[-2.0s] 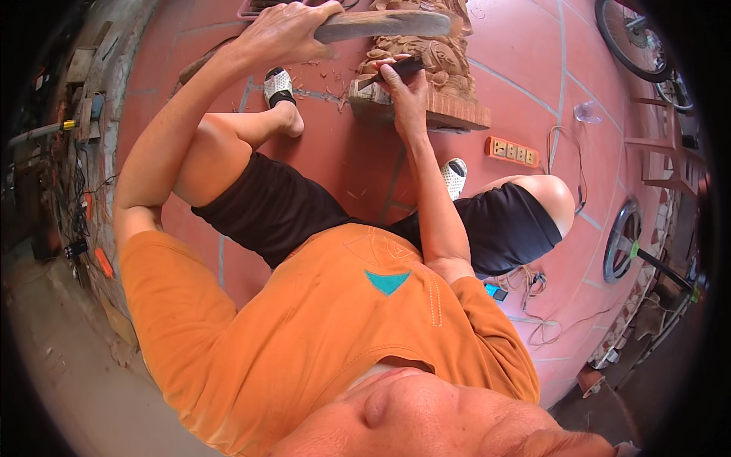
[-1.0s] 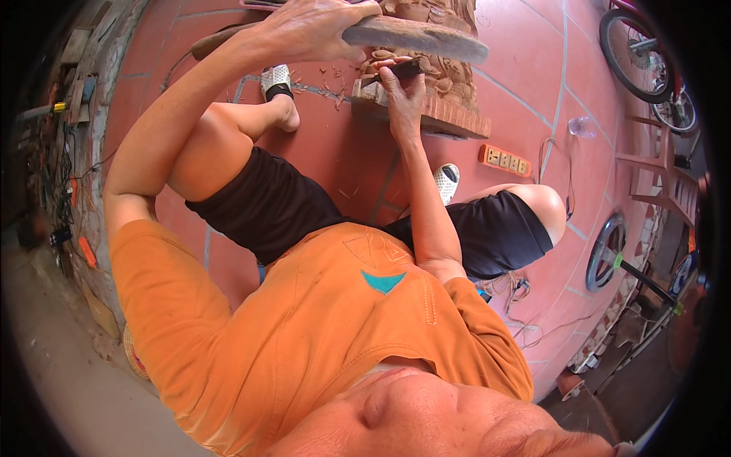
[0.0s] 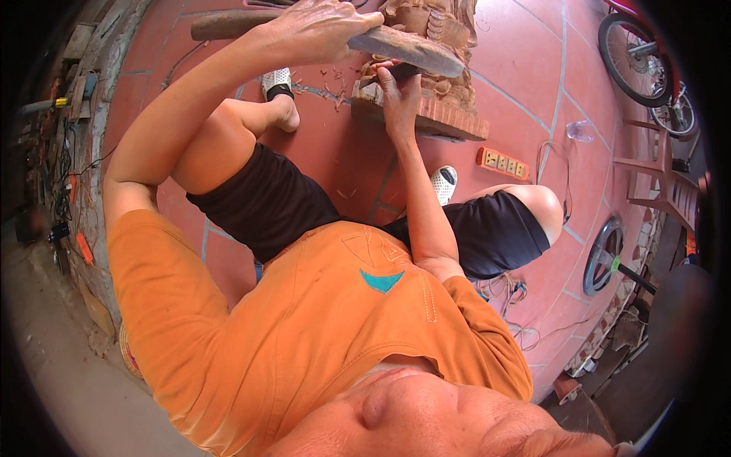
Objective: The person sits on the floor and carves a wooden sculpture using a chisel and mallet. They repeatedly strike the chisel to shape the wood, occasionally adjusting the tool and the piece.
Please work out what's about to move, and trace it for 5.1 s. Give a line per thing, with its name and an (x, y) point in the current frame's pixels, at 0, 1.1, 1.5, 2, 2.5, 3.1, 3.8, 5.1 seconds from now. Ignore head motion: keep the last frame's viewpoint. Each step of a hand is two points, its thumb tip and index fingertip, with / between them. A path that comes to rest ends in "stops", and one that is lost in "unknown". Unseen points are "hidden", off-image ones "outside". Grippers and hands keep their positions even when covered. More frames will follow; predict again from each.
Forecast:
long wooden mallet stick: (340, 35) (359, 48) (375, 31) (368, 37) (364, 37) (363, 34) (360, 29) (389, 38)
dark-handled chisel: (394, 72) (374, 77) (389, 70) (391, 71) (392, 73) (392, 72) (399, 84) (391, 81)
left hand: (338, 45)/(353, 24) (341, 42)/(393, 34) (369, 39)/(407, 12) (366, 38)/(410, 18) (365, 38)/(391, 28) (363, 30)/(409, 20) (351, 32)/(408, 2) (389, 43)/(453, 9)

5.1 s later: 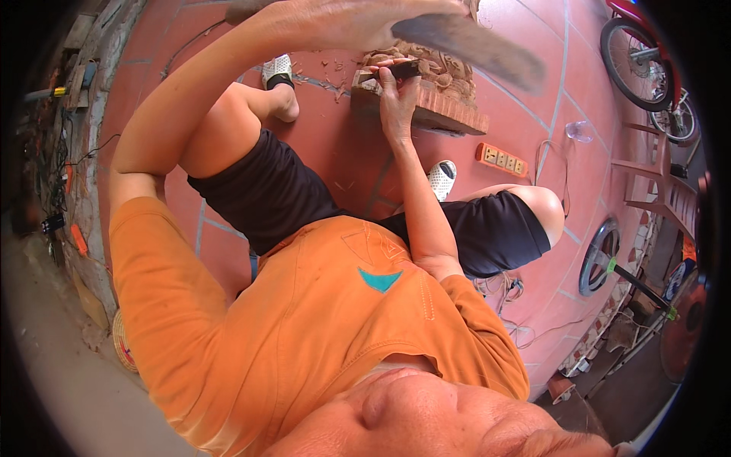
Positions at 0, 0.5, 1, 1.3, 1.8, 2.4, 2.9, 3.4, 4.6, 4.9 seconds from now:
long wooden mallet stick: (394, 26) (361, 22) (352, 23) (359, 24) (375, 46) (365, 47) (379, 19) (378, 23) (380, 28) (393, 14)
left hand: (394, 31)/(459, 1) (348, 23)/(405, 1) (345, 30)/outside (350, 32)/outside (370, 56)/(428, 26) (358, 58)/(413, 33) (373, 31)/outside (374, 33)/outside (380, 27)/(429, 13) (389, 22)/outside
right hand: (382, 66)/(390, 60) (390, 70)/(396, 65) (392, 77)/(396, 73) (389, 77)/(394, 71) (382, 75)/(388, 69) (383, 76)/(390, 69) (396, 74)/(400, 69) (393, 71)/(400, 66) stops

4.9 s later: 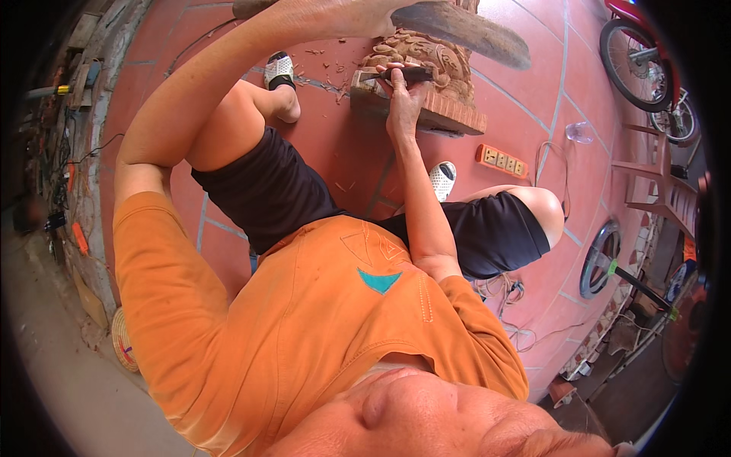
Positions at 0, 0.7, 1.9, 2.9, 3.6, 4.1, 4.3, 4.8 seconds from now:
long wooden mallet stick: (391, 14) (387, 24) (362, 15) (356, 14) (367, 20) (375, 24) (376, 31) (370, 30)
left hand: (387, 22)/outside (392, 25)/(443, 8) (363, 24)/outside (354, 22)/outside (365, 38)/outside (377, 35)/(424, 1) (380, 36)/(419, 16) (382, 31)/(413, 21)

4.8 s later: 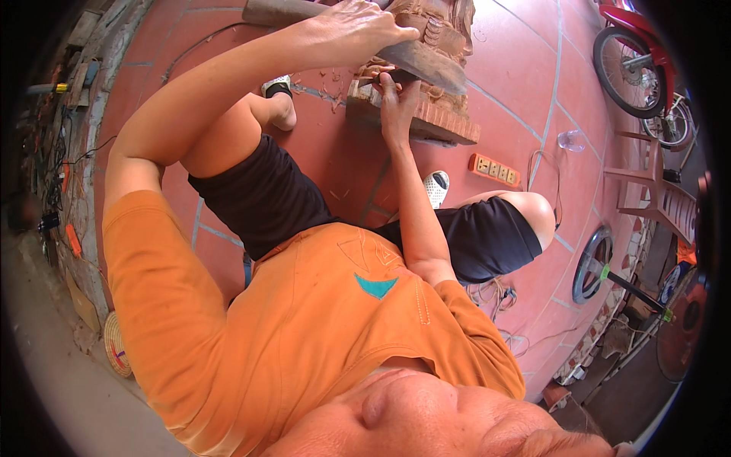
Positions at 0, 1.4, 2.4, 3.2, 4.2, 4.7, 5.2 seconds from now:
long wooden mallet stick: (369, 40) (363, 50) (369, 42) (390, 52) (388, 35) (385, 36) (410, 43)
dark-handled chisel: (392, 77) (393, 83) (396, 92) (394, 88) stops
left hand: (381, 41)/(411, 32) (369, 52)/(408, 35) (365, 49)/(420, 18) (385, 56)/(426, 35) (385, 33)/(438, 14) (387, 36)/(439, 17) (418, 44)/(453, 30)
right hand: (385, 73)/(394, 67) (384, 80)/(395, 74) (389, 88)/(397, 82) (383, 86)/(395, 79) (396, 83)/(406, 77) (391, 80)/(401, 74) (387, 81)/(397, 75)

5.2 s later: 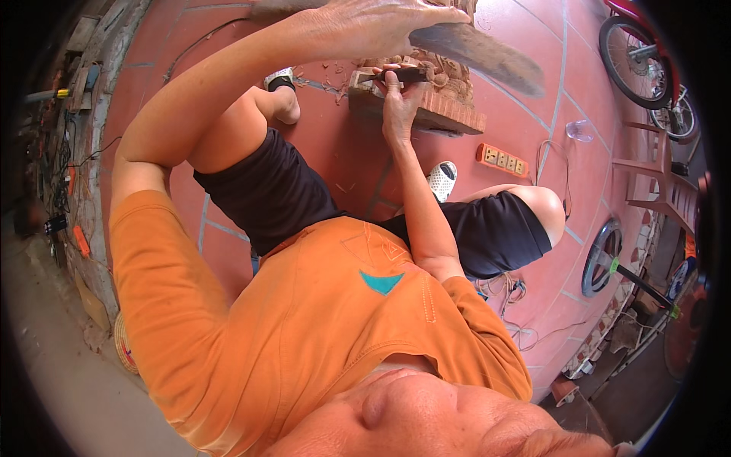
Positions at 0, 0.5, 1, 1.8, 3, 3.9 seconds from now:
long wooden mallet stick: (405, 31) (411, 37) (372, 24) (382, 25) (328, 5) (277, 116)
dark-handled chisel: (399, 75) (392, 74) (401, 77) (399, 73) (424, 62) (333, 33)
left hand: (414, 31)/(449, 15) (405, 47)/(457, 22) (370, 27)/(420, 5) (390, 32)/(426, 16) (366, 15)/outside (285, 103)/(284, 93)
right hand: (386, 71)/(396, 65) (382, 72)/(391, 65) (399, 68)/(403, 67) (395, 65)/(400, 63) (418, 52)/(422, 51) (323, 46)/(327, 17)

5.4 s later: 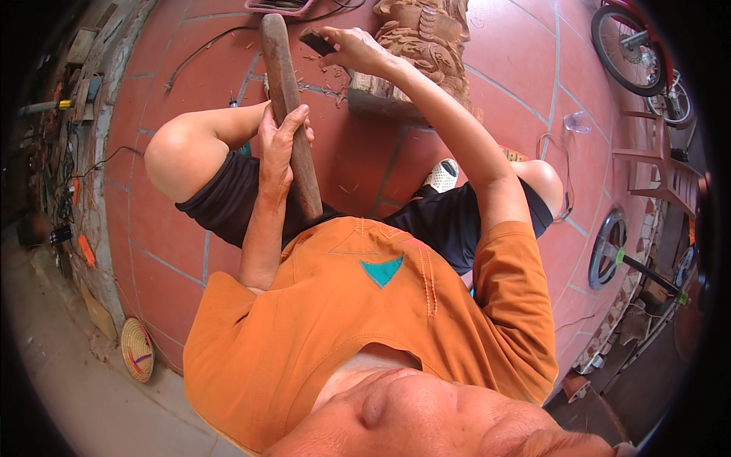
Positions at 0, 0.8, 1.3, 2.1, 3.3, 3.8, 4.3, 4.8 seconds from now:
long wooden mallet stick: (291, 120) (288, 117) (289, 113) (245, 93) (273, 105) (270, 103) (257, 105) (284, 107)
dark-handled chisel: (324, 49) (323, 48) (325, 50) (318, 52) (332, 40) (327, 54) (324, 59) (353, 39)
left hand: (303, 106)/(296, 101) (301, 105)/(293, 102) (302, 99)/(293, 96) (253, 69)/(249, 78) (288, 89)/(282, 84) (281, 88)/(275, 86) (268, 85)/(263, 83) (298, 94)/(294, 93)
right hand: (319, 64)/(316, 35) (318, 64)/(314, 36) (318, 65)/(318, 45) (315, 66)/(315, 46) (327, 53)/(329, 33) (321, 70)/(323, 45) (319, 75)/(319, 49) (345, 54)/(344, 33)

